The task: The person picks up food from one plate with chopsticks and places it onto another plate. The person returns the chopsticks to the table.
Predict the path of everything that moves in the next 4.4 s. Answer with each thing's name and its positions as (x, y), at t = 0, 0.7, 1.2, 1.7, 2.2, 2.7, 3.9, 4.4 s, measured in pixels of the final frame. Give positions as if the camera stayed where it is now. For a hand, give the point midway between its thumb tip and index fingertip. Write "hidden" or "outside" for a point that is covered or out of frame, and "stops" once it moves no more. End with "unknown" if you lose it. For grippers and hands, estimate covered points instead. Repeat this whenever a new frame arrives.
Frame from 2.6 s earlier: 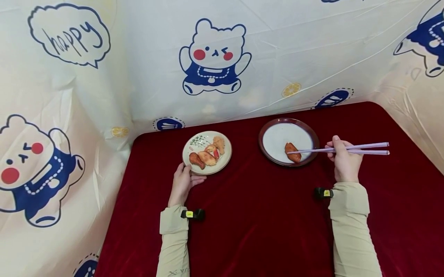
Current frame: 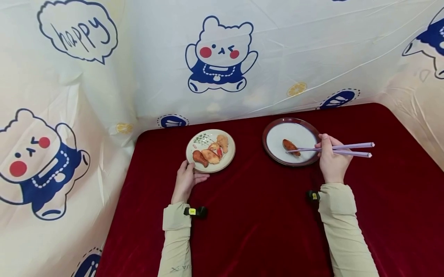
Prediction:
pair of lilac chopsticks: (330, 150) (336, 152) (335, 153) (337, 153) (337, 153) (331, 150) (272, 143) (254, 139)
brown fried chicken wing: (291, 148) (291, 148) (291, 147) (291, 144) (290, 143) (284, 141) (230, 143) (215, 144)
right hand: (317, 133) (326, 136) (327, 136) (330, 136) (331, 137) (324, 135) (263, 131) (244, 126)

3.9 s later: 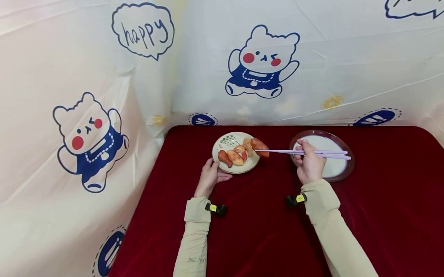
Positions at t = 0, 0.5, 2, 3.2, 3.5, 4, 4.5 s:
pair of lilac chopsticks: (302, 152) (284, 146) (258, 137) (267, 138) (260, 143) (255, 145) (248, 145)
brown fried chicken wing: (259, 147) (244, 146) (233, 146) (233, 145) (232, 146) stops
right hand: (295, 139) (275, 132) (246, 125) (255, 126) (248, 132) (240, 134) (233, 137)

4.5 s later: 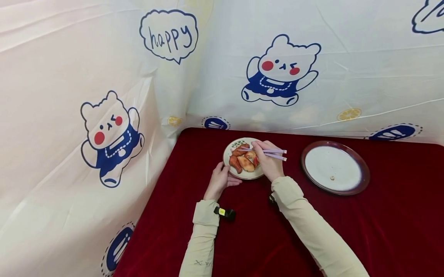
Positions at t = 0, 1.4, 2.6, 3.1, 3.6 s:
pair of lilac chopsticks: (262, 151) (316, 185) (296, 238) stops
right hand: (247, 142) (289, 176) (288, 245) (288, 240) (290, 240)

